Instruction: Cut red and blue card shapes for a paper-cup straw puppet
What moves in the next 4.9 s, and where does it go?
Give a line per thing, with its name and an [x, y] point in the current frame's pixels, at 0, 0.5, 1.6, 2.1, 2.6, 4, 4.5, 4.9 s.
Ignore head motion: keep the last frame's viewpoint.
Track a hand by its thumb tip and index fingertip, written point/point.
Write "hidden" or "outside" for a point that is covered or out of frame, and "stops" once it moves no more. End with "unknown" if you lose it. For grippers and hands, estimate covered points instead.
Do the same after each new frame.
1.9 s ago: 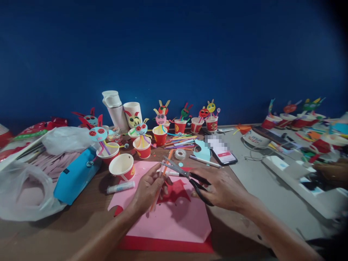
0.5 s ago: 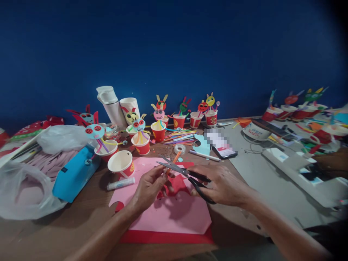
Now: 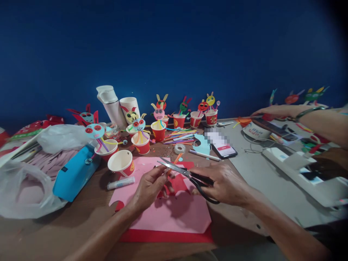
black-handled scissors: [189, 174] [204, 165] [205, 173] [206, 169] stops
orange and white straw bundle: [168, 175] [163, 177] [150, 176] [155, 165] [162, 158] [157, 188] [152, 205] [147, 198]
left hand: [168, 175]/[171, 171] [165, 171]/[166, 163] [156, 165]/[157, 159] [158, 153]/[159, 148] [166, 158]/[170, 159] [172, 170]/[176, 169] [174, 185]/[173, 194] [166, 177]/[166, 184]
right hand: [199, 183]/[192, 178] [206, 173]/[199, 156] [217, 174]/[209, 172] [164, 183]/[165, 189] [166, 180]/[165, 186] [180, 170]/[183, 176] [173, 177]/[173, 181] [177, 164]/[173, 167]

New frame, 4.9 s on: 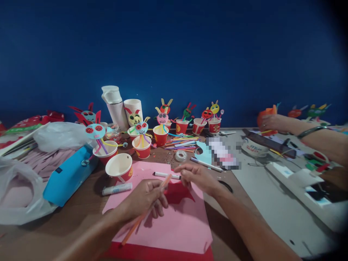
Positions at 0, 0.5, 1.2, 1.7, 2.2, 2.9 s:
orange and white straw bundle: [147, 210] [139, 196] [132, 195] [113, 221] stops
white marker with black cap: [167, 175] [170, 176] [180, 172] [188, 171] [179, 173] [179, 173]
left hand: [168, 187]/[166, 195] [140, 196]/[144, 195] [135, 204]/[142, 197] [175, 226]/[173, 202] [177, 241]/[175, 210] [181, 253]/[176, 214]
right hand: [180, 173]/[175, 176] [177, 177]/[178, 178] [189, 174]/[186, 173] [196, 174]/[189, 167] [193, 174]/[192, 171] [183, 161]/[184, 154]

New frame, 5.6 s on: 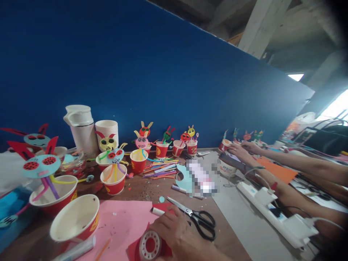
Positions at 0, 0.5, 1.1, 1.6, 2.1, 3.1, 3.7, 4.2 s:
clear tape roll: [151, 246] [151, 242] [153, 234] [143, 253] [140, 260] outside outside outside
right hand: outside/[150, 231] outside/[153, 226] [159, 248]/[155, 218] outside/[147, 233] outside/[145, 241] outside/[144, 243] outside/[144, 245] outside/[146, 246]

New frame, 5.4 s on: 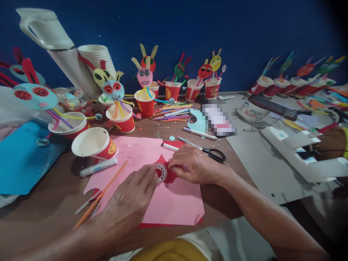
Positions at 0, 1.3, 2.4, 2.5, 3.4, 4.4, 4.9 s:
white marker with black cap: [172, 147] [172, 147] [172, 147] [172, 147] [172, 147] [172, 147] [181, 151]
clear tape roll: [159, 173] [157, 169] [163, 167] [163, 168] [162, 167] [162, 169] [163, 171]
left hand: [144, 190]/[159, 176] [147, 177]/[155, 164] [157, 174]/[165, 167] [156, 174]/[163, 168] [154, 176]/[163, 170] [173, 206]/[167, 176] [176, 202]/[170, 174]
right hand: [176, 168]/[173, 172] [178, 176]/[176, 178] [179, 175]/[180, 178] [179, 173]/[180, 176] [173, 176]/[167, 173] [177, 183]/[168, 179] [200, 157]/[191, 155]

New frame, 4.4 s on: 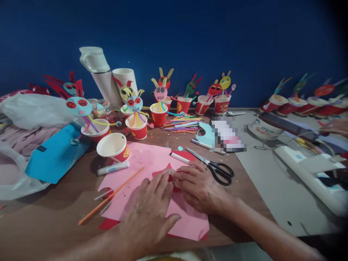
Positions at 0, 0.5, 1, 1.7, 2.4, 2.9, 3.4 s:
white marker with black cap: [182, 159] [188, 161] [189, 161] [186, 160] [190, 149] [184, 151] [176, 155]
left hand: [178, 214]/[173, 184] [181, 210]/[176, 182] [177, 208]/[176, 180] [174, 211]/[173, 183] [173, 214]/[170, 185] [168, 207]/[173, 181] [175, 217]/[172, 184]
right hand: [183, 191]/[175, 186] [206, 168]/[198, 166] [214, 160]/[209, 161] [195, 158]/[194, 161] [191, 154]/[192, 154] [190, 156]/[188, 155] [178, 161]/[174, 156]

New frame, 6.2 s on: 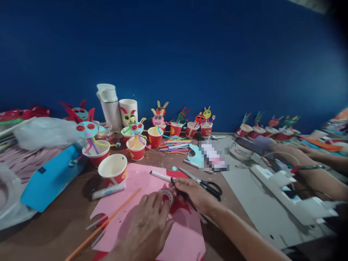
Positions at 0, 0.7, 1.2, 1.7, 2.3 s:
slim black pen: [188, 199] [180, 215] [194, 214] [183, 217] [193, 163]
left hand: [170, 217]/[171, 200] [169, 216]/[173, 199] [174, 220]/[172, 202] [175, 224]/[175, 202] [174, 224]/[174, 203]
right hand: [175, 184]/[173, 189] [184, 218]/[177, 218] [187, 219]/[182, 218] [192, 221]/[184, 213] [194, 165]/[197, 164]

